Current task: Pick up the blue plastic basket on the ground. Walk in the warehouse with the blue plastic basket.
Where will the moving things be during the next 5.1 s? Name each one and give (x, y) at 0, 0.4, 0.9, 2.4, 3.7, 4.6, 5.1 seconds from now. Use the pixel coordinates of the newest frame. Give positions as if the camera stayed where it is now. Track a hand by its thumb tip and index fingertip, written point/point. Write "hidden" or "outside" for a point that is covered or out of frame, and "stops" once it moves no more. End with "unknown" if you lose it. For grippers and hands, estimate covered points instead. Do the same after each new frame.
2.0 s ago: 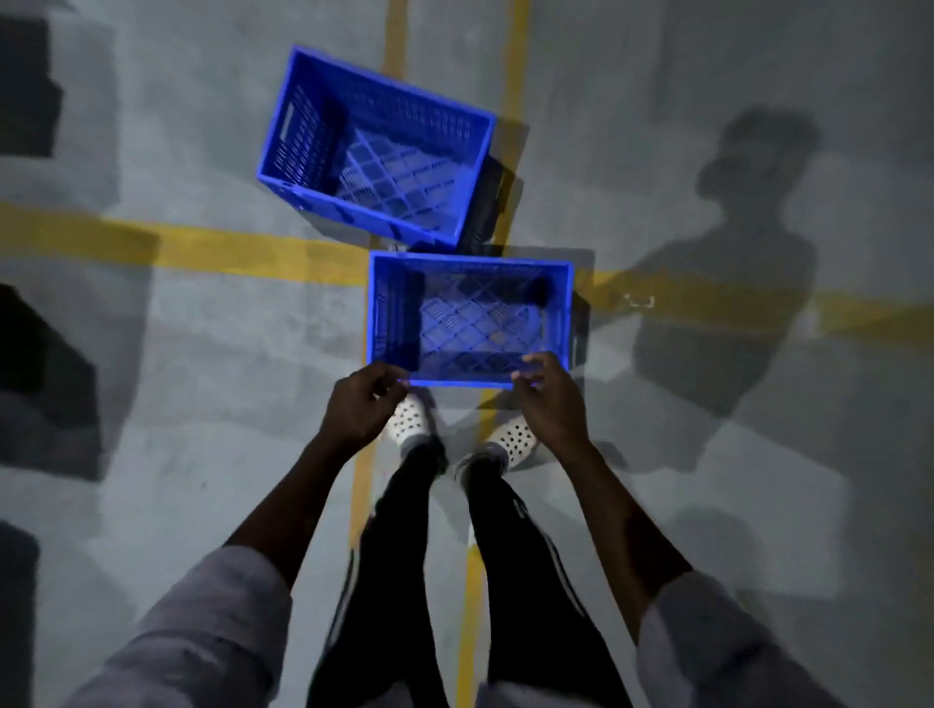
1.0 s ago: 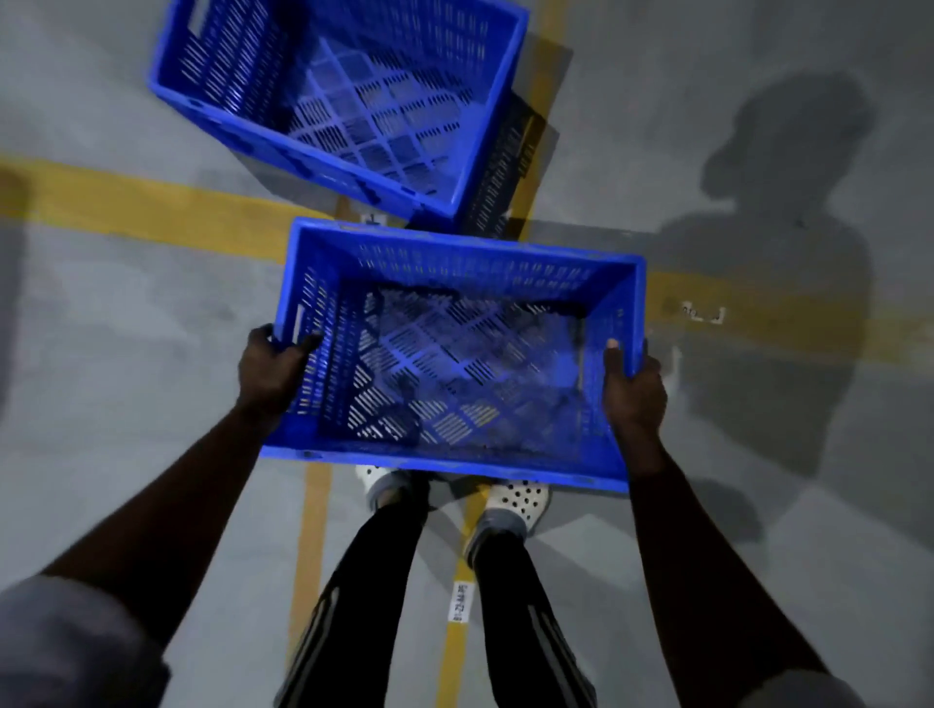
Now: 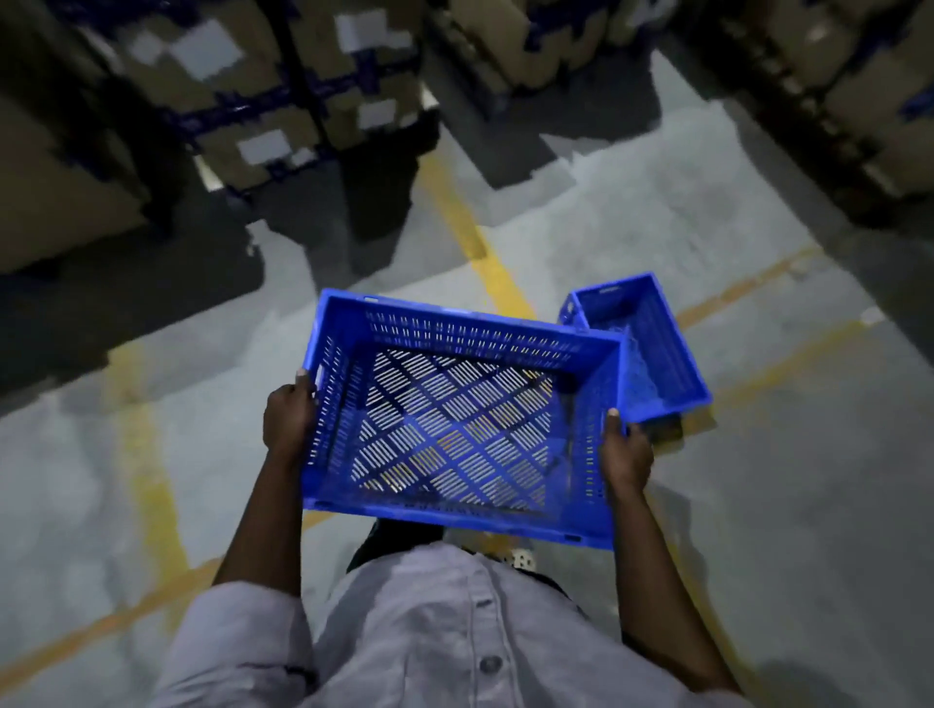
blue plastic basket: (464, 419) (298, 394) (40, 490) outside outside outside outside
left hand: (303, 364)/(319, 401) (112, 445)/(158, 468) outside outside unknown
right hand: (615, 409)/(609, 432) (424, 299)/(435, 323) (88, 304)/(139, 318) outside outside outside outside

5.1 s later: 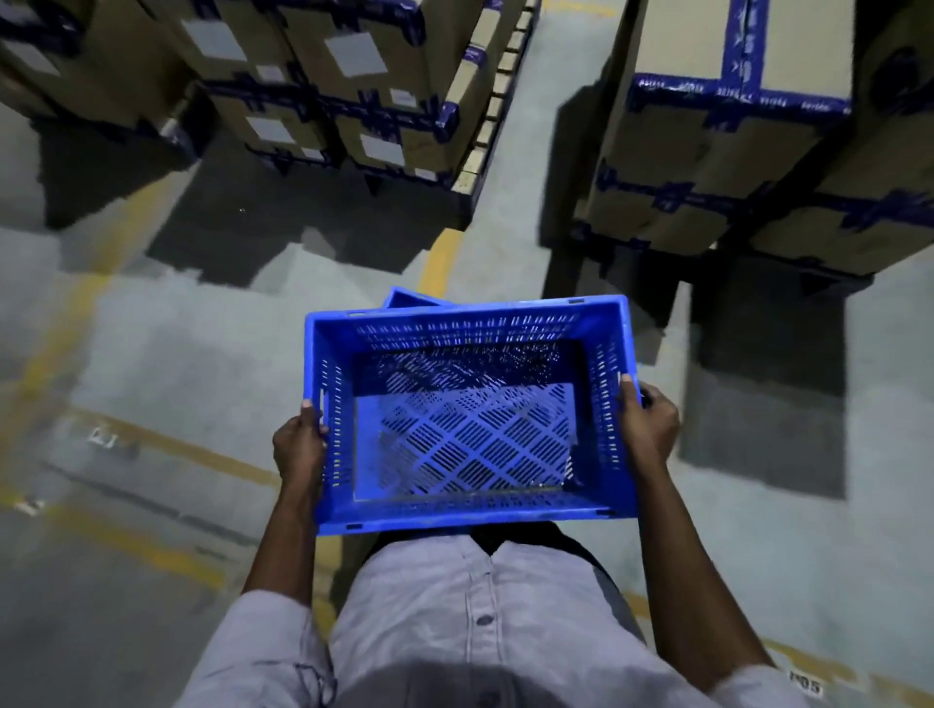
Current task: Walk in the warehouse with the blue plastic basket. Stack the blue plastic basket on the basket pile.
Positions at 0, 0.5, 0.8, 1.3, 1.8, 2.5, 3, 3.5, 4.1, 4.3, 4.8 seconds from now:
blue plastic basket: (471, 415) (458, 375) (454, 371) (454, 375) (453, 364) (457, 368) (459, 370) (457, 369) (458, 369) (462, 367) (469, 371)
left hand: (306, 398)/(326, 424) (324, 343)/(338, 370) (329, 340)/(330, 359) (329, 349)/(329, 369) (334, 314)/(331, 335) (341, 312)/(337, 330) (342, 312)/(340, 335) (345, 396)/(324, 367) unknown
right hand: (628, 374)/(628, 381) (604, 364)/(602, 371) (602, 369)/(605, 374) (603, 365)/(609, 363) (595, 379)/(602, 377) (599, 391)/(608, 391) (601, 395)/(606, 408) (574, 470)/(587, 477) (565, 516)/(588, 462) (575, 520)/(588, 460) (577, 505)/(585, 471)

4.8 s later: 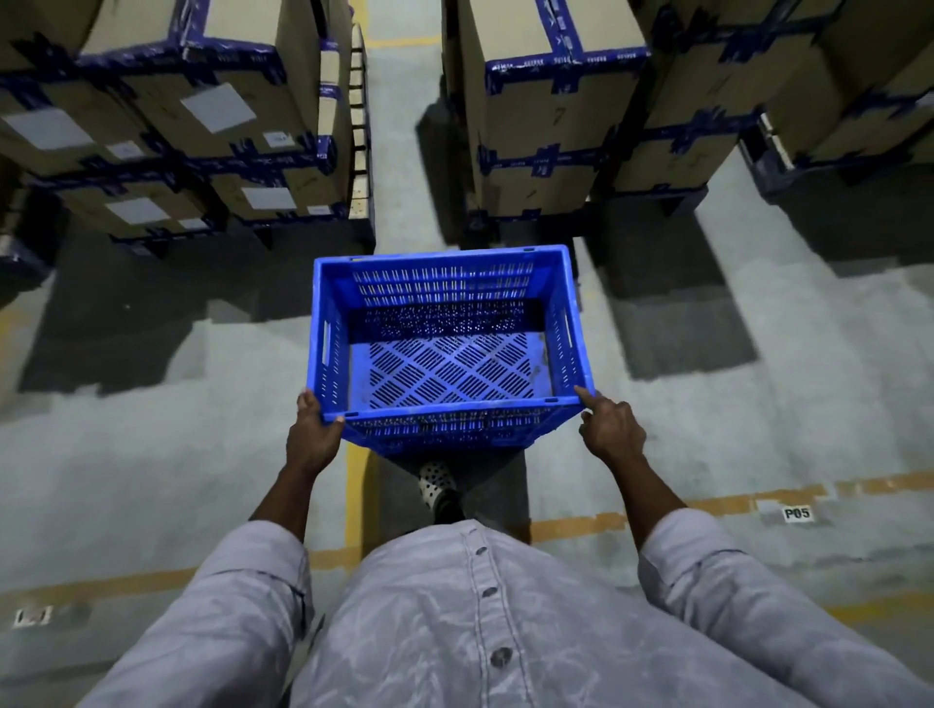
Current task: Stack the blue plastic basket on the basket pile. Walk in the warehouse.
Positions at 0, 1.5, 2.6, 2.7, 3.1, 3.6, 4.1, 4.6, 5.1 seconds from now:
blue plastic basket: (448, 340) (453, 371) (456, 363) (455, 365) (453, 370) (450, 349) (435, 329) stops
left hand: (343, 413)/(312, 387) (373, 386)/(324, 366) (359, 368)/(316, 337) (358, 366)/(318, 329) (358, 368)/(332, 344) (361, 376)/(334, 359) (449, 469)/(424, 442) (626, 512)/(623, 501) (818, 473)/(812, 466)
right hand: (586, 411)/(580, 382) (512, 282)/(535, 240) (541, 357)/(571, 317) (544, 358)/(577, 324) (547, 356)/(579, 319) (543, 355)/(580, 321) (563, 463)/(597, 431) (680, 536)/(697, 513) (864, 538)/(884, 523)

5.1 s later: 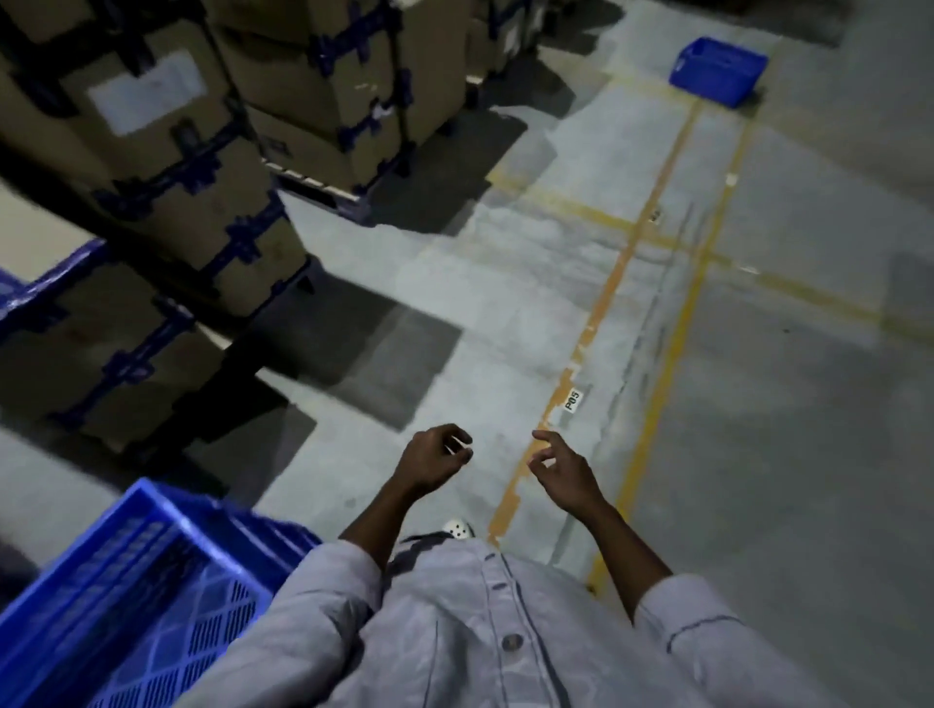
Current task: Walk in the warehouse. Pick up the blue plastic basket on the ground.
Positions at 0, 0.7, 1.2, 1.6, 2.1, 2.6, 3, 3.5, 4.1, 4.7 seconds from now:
left hand: (469, 450)/(467, 444) (559, 294)/(556, 298) (604, 204)/(607, 204) (634, 122)/(634, 122) (672, 73)/(674, 72) (693, 23)/(691, 26) outside outside outside (705, 40)/(698, 46)
right hand: (531, 459)/(532, 435) (606, 291)/(604, 285) (646, 214)/(642, 211) (673, 128)/(670, 126) (723, 68)/(721, 68) (737, 27)/(734, 30) outside outside outside (747, 52)/(749, 57)

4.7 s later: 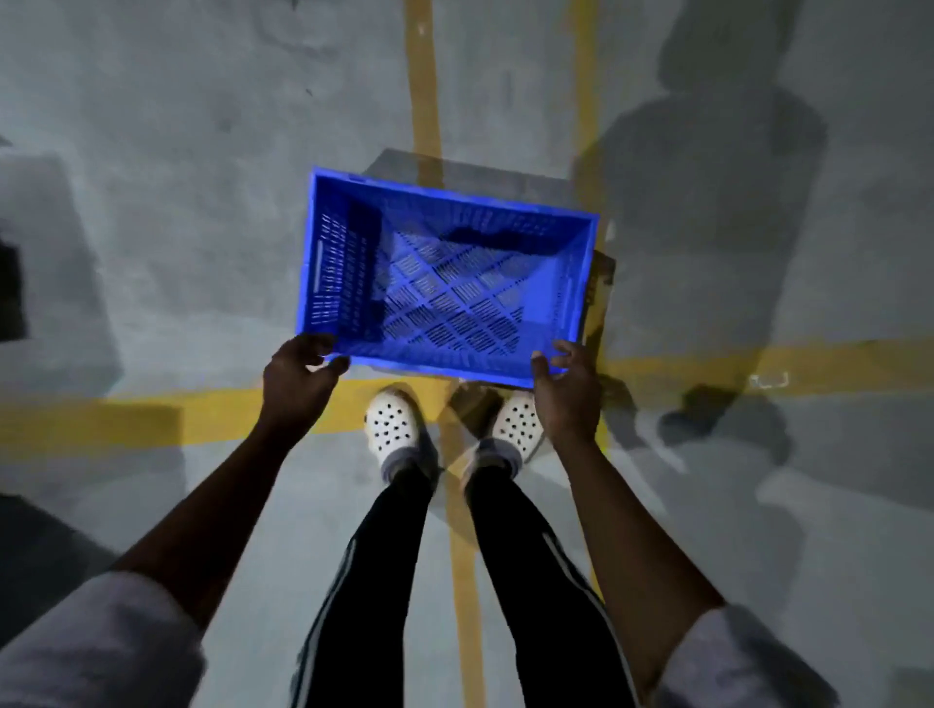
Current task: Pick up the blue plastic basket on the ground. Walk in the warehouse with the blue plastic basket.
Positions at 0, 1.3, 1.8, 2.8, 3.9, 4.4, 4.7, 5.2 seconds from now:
blue plastic basket: (447, 280) (443, 384) outside outside outside outside outside outside
left hand: (346, 357)/(335, 345) (3, 254)/(124, 310) (316, 168)/(310, 192) outside outside outside outside outside
right hand: (534, 351)/(550, 341) (875, 367)/(785, 425) outside outside outside outside outside outside

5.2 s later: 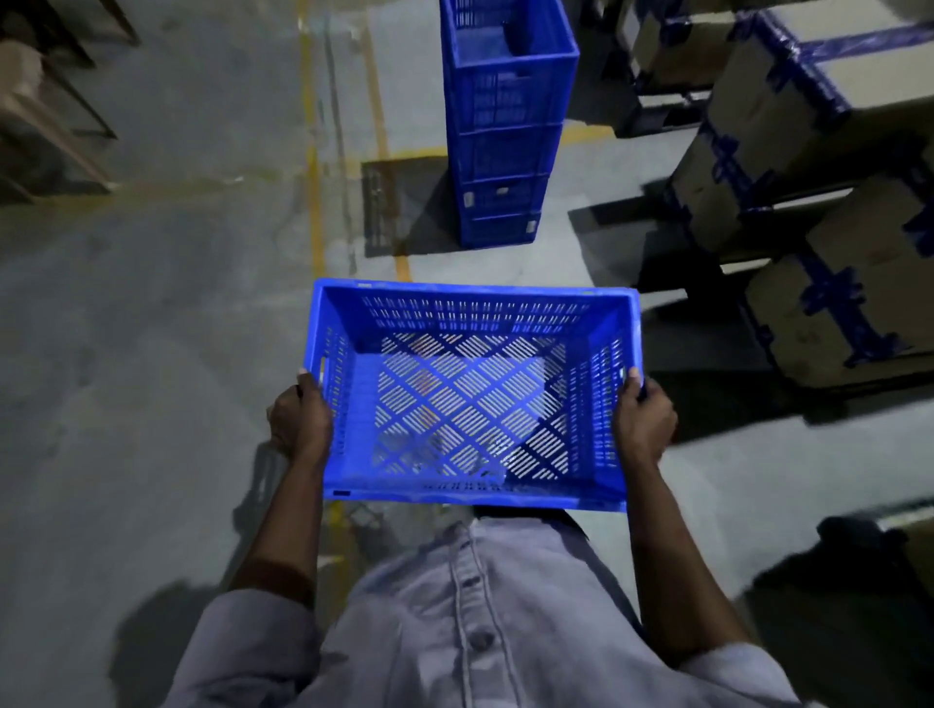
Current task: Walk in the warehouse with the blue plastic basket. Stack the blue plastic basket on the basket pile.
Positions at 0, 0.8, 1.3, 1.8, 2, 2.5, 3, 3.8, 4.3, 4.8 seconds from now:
blue plastic basket: (473, 394) (466, 39) outside outside outside outside outside outside stops
left hand: (298, 366)/(316, 396) outside/(324, 46) outside outside outside outside outside outside outside outside
right hand: (640, 364)/(633, 381) (612, 13)/(615, 31) outside outside outside outside/(549, 9) outside outside outside (542, 4)/(557, 10)

